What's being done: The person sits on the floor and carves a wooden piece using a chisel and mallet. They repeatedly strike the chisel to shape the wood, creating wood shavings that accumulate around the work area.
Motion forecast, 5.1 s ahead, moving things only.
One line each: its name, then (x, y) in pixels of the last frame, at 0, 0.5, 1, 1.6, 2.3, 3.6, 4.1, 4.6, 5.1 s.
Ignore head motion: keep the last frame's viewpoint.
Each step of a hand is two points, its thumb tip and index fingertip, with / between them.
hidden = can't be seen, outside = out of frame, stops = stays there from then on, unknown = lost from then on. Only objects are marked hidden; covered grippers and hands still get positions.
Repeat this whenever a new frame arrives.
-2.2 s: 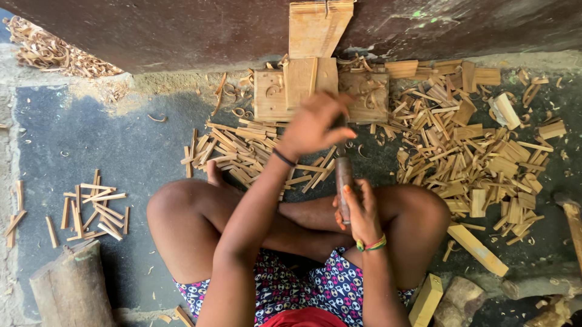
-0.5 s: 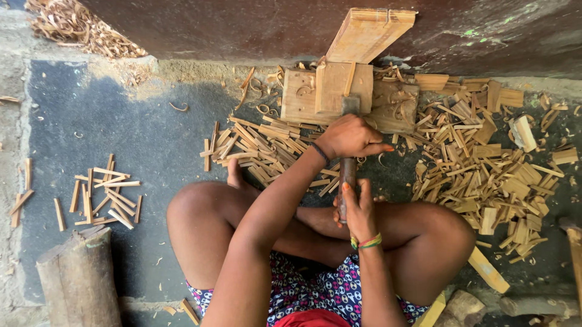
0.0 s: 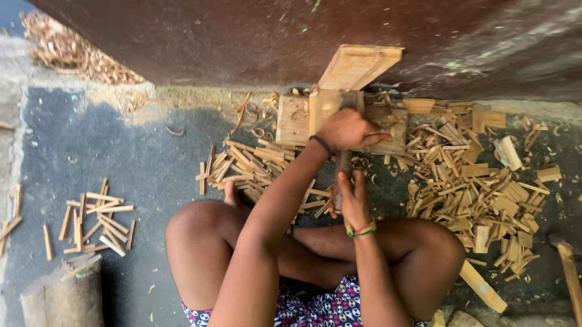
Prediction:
wide chisel with wooden handle: (345, 153) (379, 166) (401, 185) (383, 180) (361, 194) (346, 191) (343, 179) (349, 153) (366, 155)
left hand: (382, 139)/(371, 136) (340, 150)/(338, 138) (340, 140)/(335, 111) (340, 134)/(329, 117) (386, 192)/(385, 162) (381, 180)/(361, 178) (376, 174)/(358, 171) (382, 144)/(373, 140) (352, 141)/(343, 133)
right hand: (342, 175)/(343, 178) (370, 193)/(372, 191) (387, 218)/(386, 213) (367, 218)/(374, 212) (362, 226)/(372, 199) (349, 221)/(358, 196) (339, 210)/(351, 185) (344, 179)/(359, 156) (363, 182)/(375, 160)

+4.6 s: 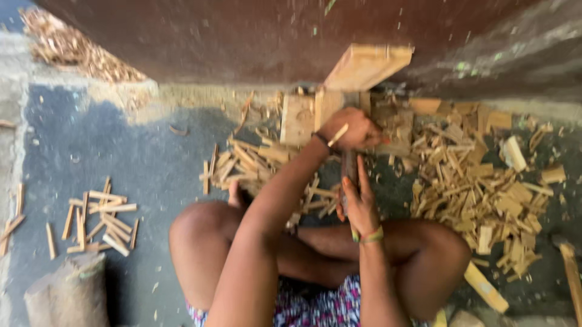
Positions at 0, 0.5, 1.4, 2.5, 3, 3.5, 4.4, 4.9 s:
wide chisel with wooden handle: (349, 153) (366, 154) (363, 183) (342, 168) (347, 156) (346, 152) (423, 220) (433, 226)
left hand: (382, 143)/(372, 139) (351, 141)/(342, 133) (336, 131)/(320, 102) (373, 147)/(365, 147) (378, 136)/(372, 133) (369, 133)/(359, 127) (254, 133)/(249, 127) (98, 237)/(65, 247)
right hand: (345, 180)/(359, 156) (364, 181)/(375, 159) (359, 214)/(372, 190) (345, 199)/(352, 176) (351, 186)/(356, 165) (356, 179)/(356, 158) (411, 255)/(417, 235) (421, 257)/(426, 239)

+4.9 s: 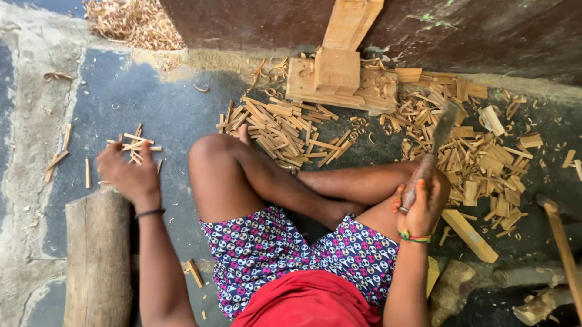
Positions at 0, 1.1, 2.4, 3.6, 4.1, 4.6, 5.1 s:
wide chisel with wooden handle: (432, 153) (425, 150) (416, 151) (412, 153) (385, 142) (363, 137) (354, 136)
thin orange-brown wooden stick: hidden hidden (344, 65) (349, 53) (340, 53) stops
left hand: (146, 143)/(121, 144) (256, 114)/(259, 104) (331, 85)/(325, 82) (344, 75)/(325, 70) (331, 98)/(322, 81) (372, 101)/(366, 75) (382, 123)/(367, 124)
right hand: (421, 180)/(427, 169) (413, 176)/(427, 167) (403, 181)/(414, 169) (404, 181)/(410, 171) (382, 171)/(386, 163) (362, 161)/(365, 152) (359, 157)/(358, 152)

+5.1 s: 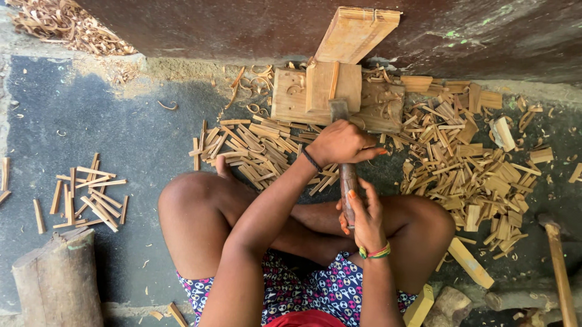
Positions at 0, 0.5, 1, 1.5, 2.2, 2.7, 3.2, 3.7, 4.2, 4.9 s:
wide chisel with wooden handle: (346, 163) (344, 161) (339, 153) (341, 124) (337, 120) (379, 151) (374, 155) (364, 159) (350, 168) (348, 166)
left hand: (380, 154)/(362, 150) (380, 144)/(368, 144) (375, 140)/(361, 140) (377, 114)/(360, 119) (348, 112)/(334, 109) (331, 101)/(328, 77) (333, 101)/(324, 82) (355, 109)/(339, 73) (382, 163)/(366, 156) (381, 161)/(360, 154)
right hand: (351, 191)/(350, 179) (348, 189)/(347, 179) (338, 180)/(341, 173) (340, 149)/(341, 145) (334, 147)/(339, 138) (372, 183)/(378, 173) (370, 185)/(375, 174) (363, 189)/(366, 176) (355, 194)/(354, 182) (352, 194)/(353, 183)

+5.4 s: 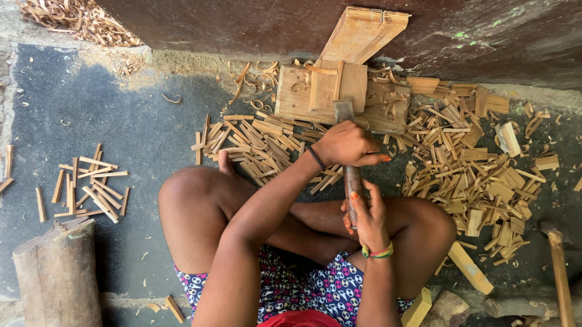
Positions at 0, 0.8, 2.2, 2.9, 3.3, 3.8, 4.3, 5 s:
wide chisel with wooden handle: (351, 164) (351, 165) (351, 164) (351, 164) (351, 164) (349, 162) (338, 158) (337, 143)
left hand: (384, 161)/(366, 154) (385, 166)/(364, 154) (386, 167)/(364, 155) (385, 168)/(367, 155) (385, 169)/(362, 155) (382, 167)/(362, 154) (377, 163)/(350, 155) (375, 139)/(355, 136)
right hand: (354, 193)/(354, 180) (353, 192)/(354, 181) (353, 194)/(355, 181) (354, 193)/(354, 181) (353, 195)/(355, 182) (351, 193)/(352, 180) (338, 185)/(338, 179) (332, 168)/(335, 163)

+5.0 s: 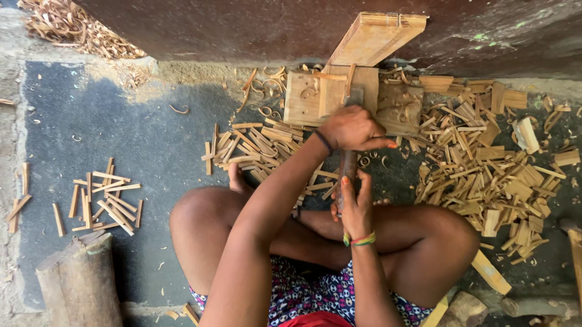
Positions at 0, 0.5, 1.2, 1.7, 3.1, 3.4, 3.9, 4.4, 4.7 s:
wide chisel with wooden handle: (349, 153) (353, 138) (371, 176) (365, 171) (349, 148) (349, 123) (352, 129) (396, 143) (382, 150)
left hand: (390, 150)/(368, 145) (390, 118)/(385, 116) (406, 167)/(392, 163) (400, 161)/(385, 157) (386, 139)/(370, 137) (387, 116)/(364, 115) (381, 110)/(369, 102) (345, 103)/(343, 81) (346, 103)/(342, 80)
right hand: (345, 179)/(348, 173) (351, 164)/(352, 158) (373, 205)/(373, 196) (370, 200)/(370, 190) (347, 176)/(350, 172) (346, 150)/(349, 148) (353, 149)/(349, 147) (386, 168)/(390, 168) (375, 179)/(380, 173)

